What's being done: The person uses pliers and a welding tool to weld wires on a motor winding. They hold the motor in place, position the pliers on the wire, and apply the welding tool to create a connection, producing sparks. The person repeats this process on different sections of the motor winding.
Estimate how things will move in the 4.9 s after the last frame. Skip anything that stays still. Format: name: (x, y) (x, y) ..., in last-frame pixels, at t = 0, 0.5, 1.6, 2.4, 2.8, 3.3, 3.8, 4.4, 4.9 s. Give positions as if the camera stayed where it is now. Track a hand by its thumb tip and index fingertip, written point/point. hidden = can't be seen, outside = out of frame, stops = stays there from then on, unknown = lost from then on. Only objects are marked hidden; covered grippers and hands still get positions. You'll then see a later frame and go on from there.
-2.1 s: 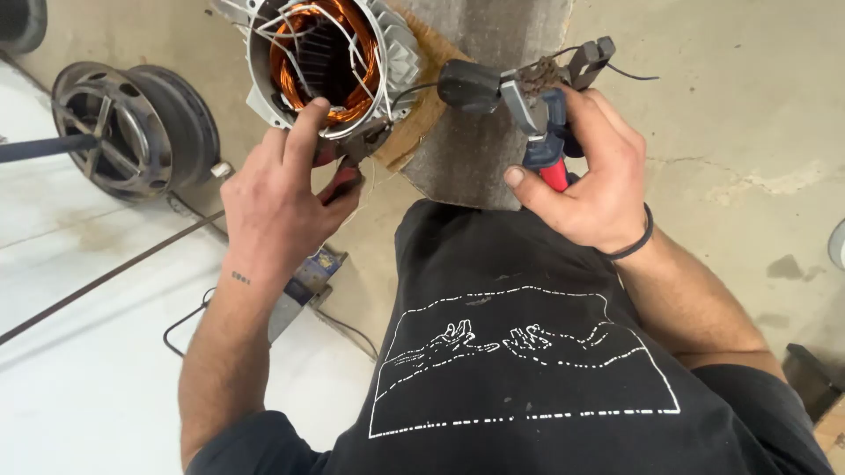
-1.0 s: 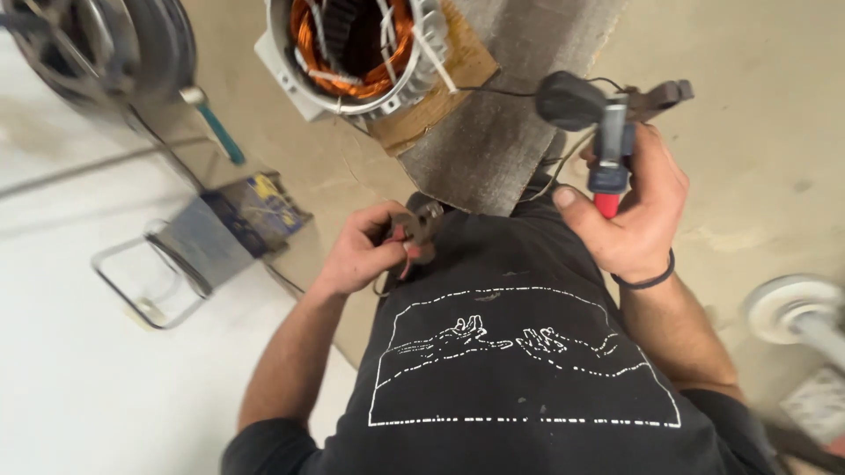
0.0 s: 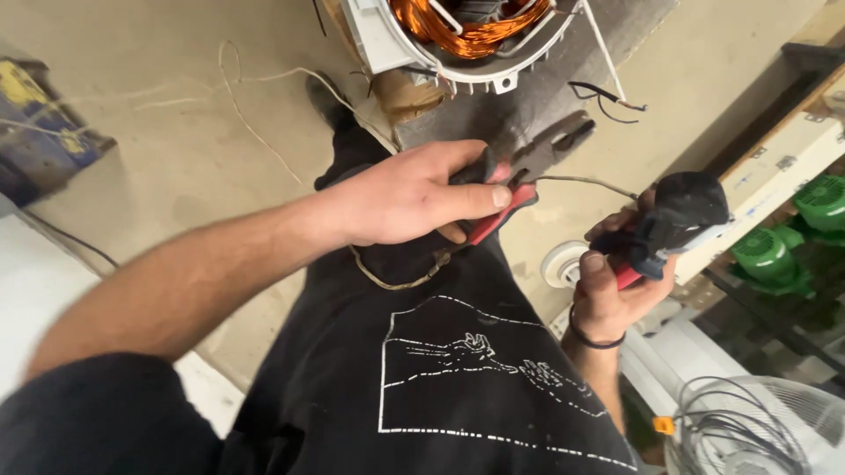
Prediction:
worn red and black pliers: (515, 178) (538, 172) (515, 168) (518, 160) stops
blue and red handled pliers: (644, 248) (642, 241) (632, 214) (610, 202) (612, 198) stops
welding tool with black carbon electrode: (691, 202) (677, 195) (634, 152) (615, 132) (617, 130) (618, 128) (621, 128) stops
left hand: (504, 192)/(501, 193) (535, 188)/(522, 188) (490, 229)/(507, 199) (487, 219)/(508, 183) (487, 217)/(507, 183) (492, 220)/(514, 183) stops
right hand: (592, 256)/(646, 202) (593, 246)/(640, 193) (579, 216)/(624, 197) (563, 192)/(633, 175) (562, 189)/(634, 170) (562, 188)/(632, 172) (562, 185)/(626, 174) (568, 188)/(621, 181) (569, 189)/(624, 177)

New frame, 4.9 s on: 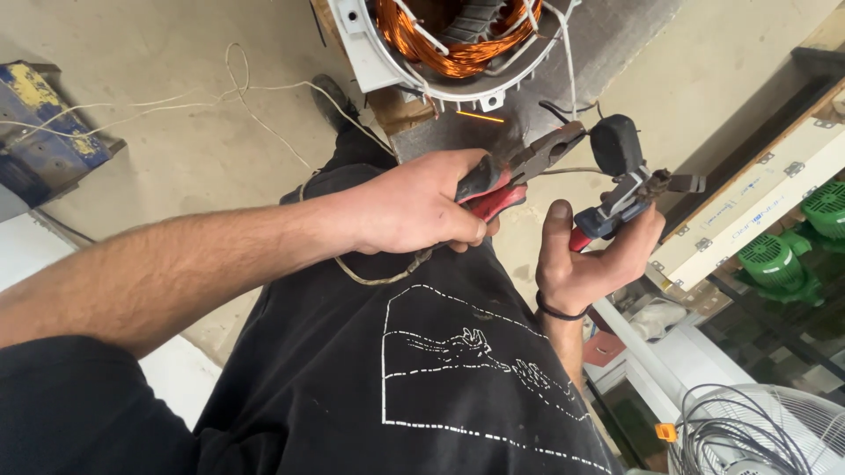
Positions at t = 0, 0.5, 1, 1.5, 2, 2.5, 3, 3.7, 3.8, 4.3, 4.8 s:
left hand: (484, 235)/(506, 201) (483, 236)/(505, 202) (481, 236)/(501, 204) (479, 234)/(503, 202) (481, 233)/(504, 200) (482, 234)/(506, 201) (475, 227)/(494, 200) (477, 217)/(492, 193) stops
right hand: (560, 204)/(614, 193) (558, 202)/(612, 193) (562, 205)/(614, 196) (556, 198)/(607, 192) (554, 200)/(607, 194) (564, 200)/(610, 200) (558, 202)/(606, 199) (550, 205)/(602, 198) (554, 207)/(607, 200) (550, 205)/(598, 200) (554, 205)/(606, 199)

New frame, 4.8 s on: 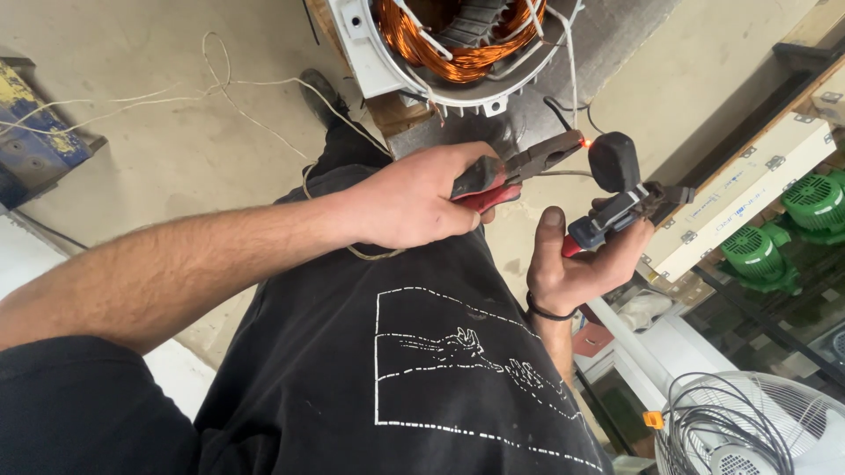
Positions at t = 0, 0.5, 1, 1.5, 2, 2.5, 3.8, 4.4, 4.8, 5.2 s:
welding tool with black carbon electrode: (613, 161) (608, 159) (616, 159) (603, 157) (610, 161) (601, 162) (636, 151) (611, 151) stops
left hand: (480, 220)/(492, 194) (478, 220)/(492, 195) (476, 219)/(489, 196) (477, 220)/(500, 195) (478, 220)/(489, 197) (477, 222)/(488, 195) (474, 224)/(479, 198) stops
right hand: (553, 208)/(604, 201) (550, 207)/(598, 204) (551, 205)/(601, 201) (545, 205)/(624, 180) (551, 208)/(599, 202) (545, 208)/(601, 199) (557, 213)/(619, 185) (543, 218)/(592, 189) (545, 215)/(601, 181) (544, 217)/(600, 183)

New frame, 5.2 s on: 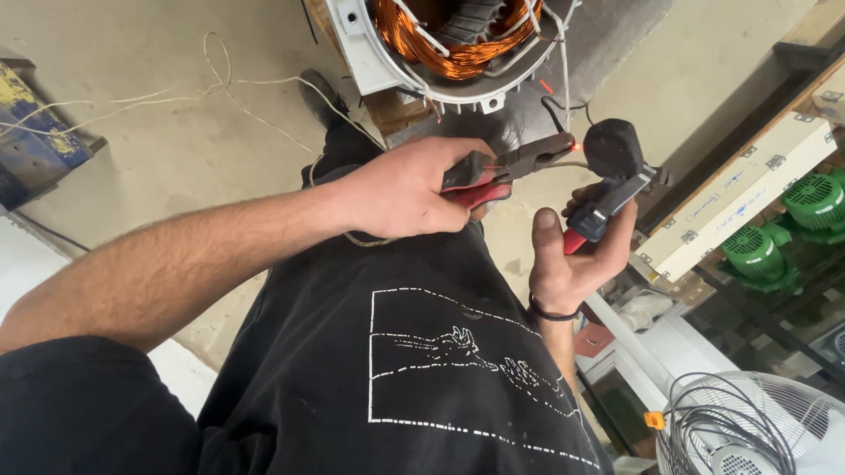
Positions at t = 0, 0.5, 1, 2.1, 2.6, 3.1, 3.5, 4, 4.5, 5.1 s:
welding tool with black carbon electrode: (613, 149) (608, 151) (606, 149) (606, 153) (606, 157) (601, 158) (598, 158) (603, 158) (607, 160) (619, 169)
left hand: (463, 216)/(474, 194) (465, 217)/(472, 195) (460, 217)/(465, 194) (469, 215)/(476, 196) (466, 218)/(476, 195) (470, 217)/(477, 192) (468, 217)/(473, 197) (469, 221)/(475, 200) (468, 221)/(473, 201) (483, 215)/(483, 196)
right hand: (542, 214)/(598, 179) (539, 215)/(588, 188) (538, 213)/(597, 179) (541, 214)/(588, 195) (541, 214)/(591, 196) (537, 214)/(587, 198) (539, 210)/(587, 200) (541, 208)/(591, 200) (542, 209)/(591, 200) (548, 217)/(604, 201)

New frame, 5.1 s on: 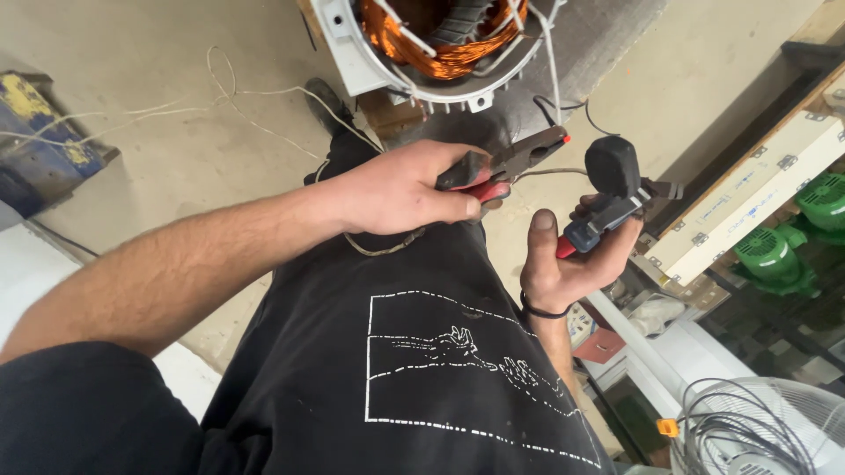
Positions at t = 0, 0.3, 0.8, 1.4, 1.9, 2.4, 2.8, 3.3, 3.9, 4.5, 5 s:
worn red and black pliers: (495, 172) (483, 173) (463, 183) (399, 222) (331, 230) (207, 177) (41, 181) outside outside outside outside
blue and red handled pliers: (597, 222) (601, 240) (595, 251) (589, 288) (560, 301) (572, 316) (582, 341) (559, 370) (362, 338) (428, 202) (460, 146)
welding tool with black carbon electrode: (613, 165) (618, 188) (608, 207) (665, 275) (641, 297) (655, 315) (667, 346) (638, 437) (434, 406) (515, 171) (521, 120)
left hand: (476, 213)/(477, 194) (467, 208)/(486, 169) (461, 218)/(487, 192) (392, 241)/(425, 223) (316, 256)/(348, 247) (232, 226)/(233, 191) (106, 240)/(14, 172) outside outside outside outside
right hand: (543, 215)/(599, 197) (551, 227)/(614, 204) (550, 238)/(610, 213) (554, 303)/(588, 251) (528, 319)/(562, 268) (539, 342)/(572, 269) (560, 362)/(597, 295) (528, 382)/(606, 333) (327, 323)/(423, 306) (428, 195)/(446, 165) (461, 150)/(433, 130)

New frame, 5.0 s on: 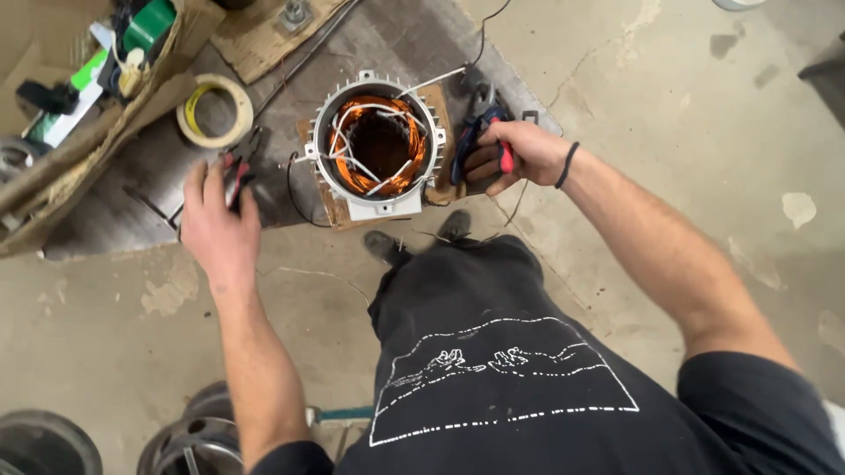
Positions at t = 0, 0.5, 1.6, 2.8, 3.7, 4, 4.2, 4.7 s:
blue and red handled pliers: (483, 135) (489, 150) (641, 187) (567, 79) (318, 64) (324, 65) (330, 63) (336, 69)
welding tool with black carbon electrode: (475, 83) (463, 102) hidden hidden hidden hidden hidden hidden
left hand: (245, 189)/(217, 159) (431, 266)/(434, 249) (420, 278)/(421, 278) (305, 138)/(296, 123) (320, 116)/(311, 108) (323, 116)/(316, 105) stops
right hand: (485, 136)/(469, 152) (506, 161)/(480, 170) (654, 190)/(613, 196) (566, 109)/(556, 52) (338, 51)/(283, 32) (345, 47)/(289, 29) (348, 44)/(295, 27) (344, 63)/(299, 28)

